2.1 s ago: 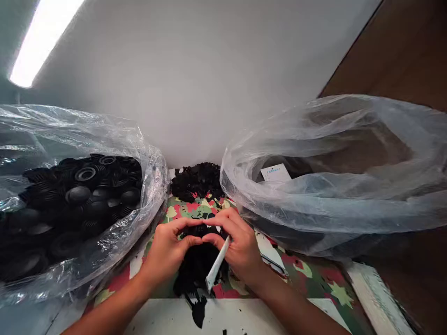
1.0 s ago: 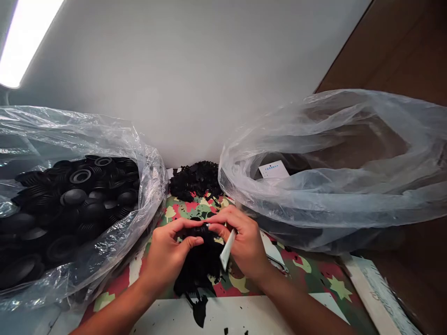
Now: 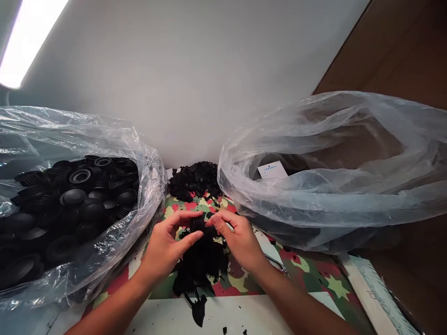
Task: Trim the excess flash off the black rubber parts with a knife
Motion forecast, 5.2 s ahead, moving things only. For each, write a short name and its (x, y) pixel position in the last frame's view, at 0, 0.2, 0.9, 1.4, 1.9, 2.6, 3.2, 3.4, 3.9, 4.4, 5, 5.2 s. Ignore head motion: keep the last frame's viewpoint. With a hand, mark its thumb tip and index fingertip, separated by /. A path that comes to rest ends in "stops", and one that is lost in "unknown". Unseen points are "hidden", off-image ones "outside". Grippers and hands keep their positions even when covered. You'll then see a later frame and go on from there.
white-handled knife: (225, 221) (233, 227) (233, 215) (203, 238) (207, 229) (228, 222) (220, 239) (217, 241) (261, 237) (231, 268) (232, 233) (240, 239)
black ribbed rubber cap: (196, 223) (199, 225) (172, 209) hidden hidden hidden hidden hidden hidden hidden hidden hidden
black ribbed rubber cap: hidden hidden hidden hidden (193, 223) (200, 226) (196, 227) (197, 228) (192, 234) (188, 235) (195, 231) (196, 228)
left hand: (202, 232)/(201, 216) (202, 234)/(201, 218) (170, 216)/(176, 202) (137, 199)/(143, 191) (187, 228)/(198, 215) (204, 233)/(204, 220) (203, 233)/(203, 219) (206, 237)/(201, 219) (203, 240)/(201, 229) (196, 242)/(199, 231) (204, 238)/(199, 225) (203, 236)/(199, 222)
right hand: (211, 216)/(208, 229) (207, 222)/(208, 233) (218, 209)/(215, 221) (203, 244)/(200, 232) (201, 231)/(202, 221) (210, 218)/(209, 217) (209, 225)/(205, 227) (210, 225)/(208, 231) (236, 216)/(212, 221) (205, 241)/(204, 245) (218, 221)/(218, 227) (220, 222)/(215, 223)

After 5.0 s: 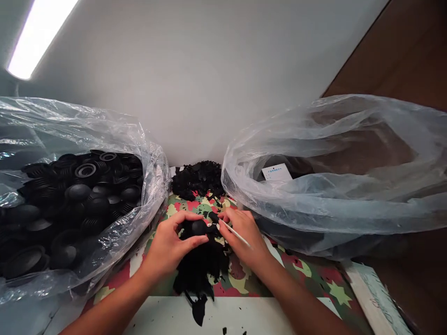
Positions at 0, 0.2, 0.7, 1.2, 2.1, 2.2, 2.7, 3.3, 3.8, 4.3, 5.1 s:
white-handled knife: (235, 233) (243, 239) (237, 222) (240, 222) (214, 274) (210, 274) (200, 271) (218, 267) (233, 234) (209, 272) (211, 270)
black ribbed rubber cap: (198, 228) (199, 226) (201, 228) (198, 228) (197, 235) (196, 235) (197, 238) (198, 231) (198, 232) (197, 233) (199, 230)
left hand: (207, 236)/(202, 222) (207, 234)/(203, 219) (210, 238)/(208, 219) (205, 230)/(204, 223) (206, 237)/(200, 243) (205, 237)/(200, 244) (200, 238)/(198, 249) (208, 233)/(196, 238) (208, 233)/(202, 235) (207, 234)/(203, 238) (206, 232)/(203, 231)
right hand: (221, 220)/(221, 226) (223, 221)/(218, 222) (210, 221)/(216, 239) (214, 217)/(215, 227) (212, 230)/(204, 228) (211, 233)/(203, 233) (212, 231)/(207, 242) (213, 229)/(207, 230) (224, 214)/(220, 217) (215, 230)/(211, 240) (214, 228)/(211, 235)

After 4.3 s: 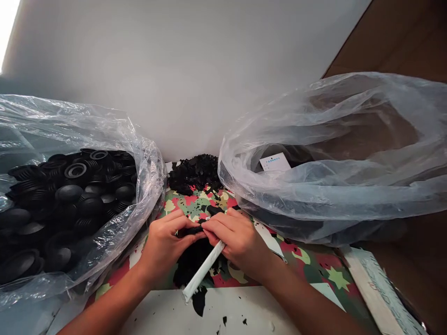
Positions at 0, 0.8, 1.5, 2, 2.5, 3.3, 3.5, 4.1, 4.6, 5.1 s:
white-handled knife: (205, 268) (207, 265) (254, 215) (258, 265) (247, 270) (245, 269) (240, 276) (249, 256) (253, 230) (250, 239)
black ribbed rubber cap: (193, 230) (194, 227) (193, 219) (191, 222) (191, 226) (190, 229) (191, 229) (189, 227) (196, 220) (196, 222)
left hand: (203, 230)/(198, 234) (201, 228)/(199, 227) (201, 226)/(196, 215) (198, 221)/(194, 220) (199, 225)/(198, 223) (197, 226)/(196, 229) (198, 226)/(198, 229) (197, 224)/(195, 228) (201, 226)/(193, 218) (201, 227)/(192, 225)
right hand: (210, 225)/(207, 236) (208, 223)/(206, 230) (229, 201)/(211, 216) (213, 227)/(216, 232) (209, 229)/(210, 237) (210, 233)/(208, 238) (210, 231)/(208, 241) (210, 230)/(211, 238) (209, 221)/(212, 228) (206, 226)/(210, 233)

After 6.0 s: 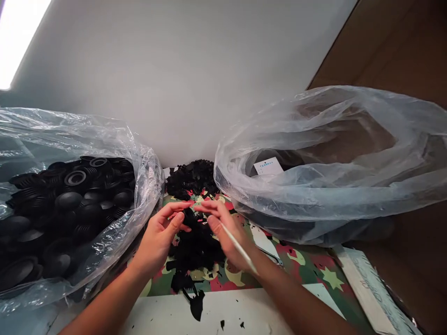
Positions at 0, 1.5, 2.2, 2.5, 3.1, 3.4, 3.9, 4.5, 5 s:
white-handled knife: (238, 248) (212, 254) (232, 226) (246, 223) (241, 247) (239, 254) (242, 228) (241, 234) (238, 255)
black ribbed rubber cap: (189, 218) (190, 222) (190, 234) (185, 226) (185, 228) (185, 228) (184, 228) (186, 230) (188, 232)
left hand: (185, 212)/(189, 207) (190, 220)/(193, 212) (195, 240)/(196, 226) (191, 224)/(189, 224) (191, 223)/(190, 226) (192, 225)/(189, 229) (194, 226)/(192, 234) stops
right hand: (208, 217)/(200, 207) (201, 226)/(200, 229) (199, 234)/(210, 249) (221, 210)/(207, 227) (204, 231)/(205, 235) (204, 232)/(203, 237) (213, 213)/(214, 219) (203, 228)/(210, 235) (207, 226)/(206, 234)

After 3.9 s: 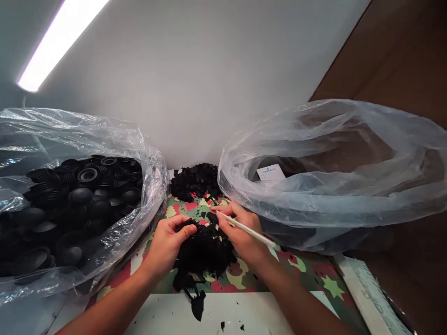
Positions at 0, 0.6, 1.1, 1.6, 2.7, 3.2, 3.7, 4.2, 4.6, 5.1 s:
white-handled knife: (246, 229) (246, 234) (242, 254) (246, 227) (247, 244) (246, 256) (247, 249) (228, 266) (249, 246) (247, 243)
right hand: (218, 213)/(219, 219) (209, 227)/(215, 234) (212, 225)/(211, 233) (211, 223)/(216, 231) (210, 231)/(212, 238) (210, 236)/(209, 243) (211, 235)/(211, 243) (211, 228)/(208, 237) stops

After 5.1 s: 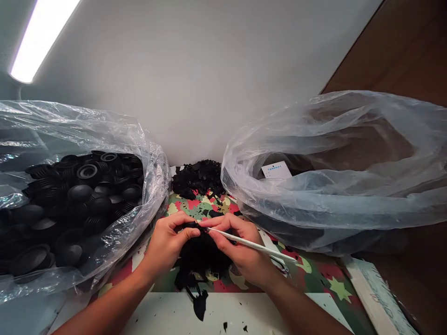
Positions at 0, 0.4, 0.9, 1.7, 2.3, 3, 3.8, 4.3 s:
white-handled knife: (250, 244) (242, 271) (255, 240) (257, 260) (245, 251) (252, 234) (254, 225) (258, 224)
left hand: (198, 229)/(200, 231) (200, 230)/(200, 232) (200, 233)/(200, 236) (204, 234)/(203, 239) (206, 235)/(206, 235) (202, 230)/(209, 216) (130, 173)/(128, 166) (221, 265)/(224, 258)
right hand: (212, 231)/(212, 238) (211, 229)/(205, 234) (221, 214)/(224, 225) (213, 238)/(211, 244) (217, 221)/(211, 223) (221, 213)/(222, 222) (227, 208)/(226, 213) (228, 205)/(228, 210)

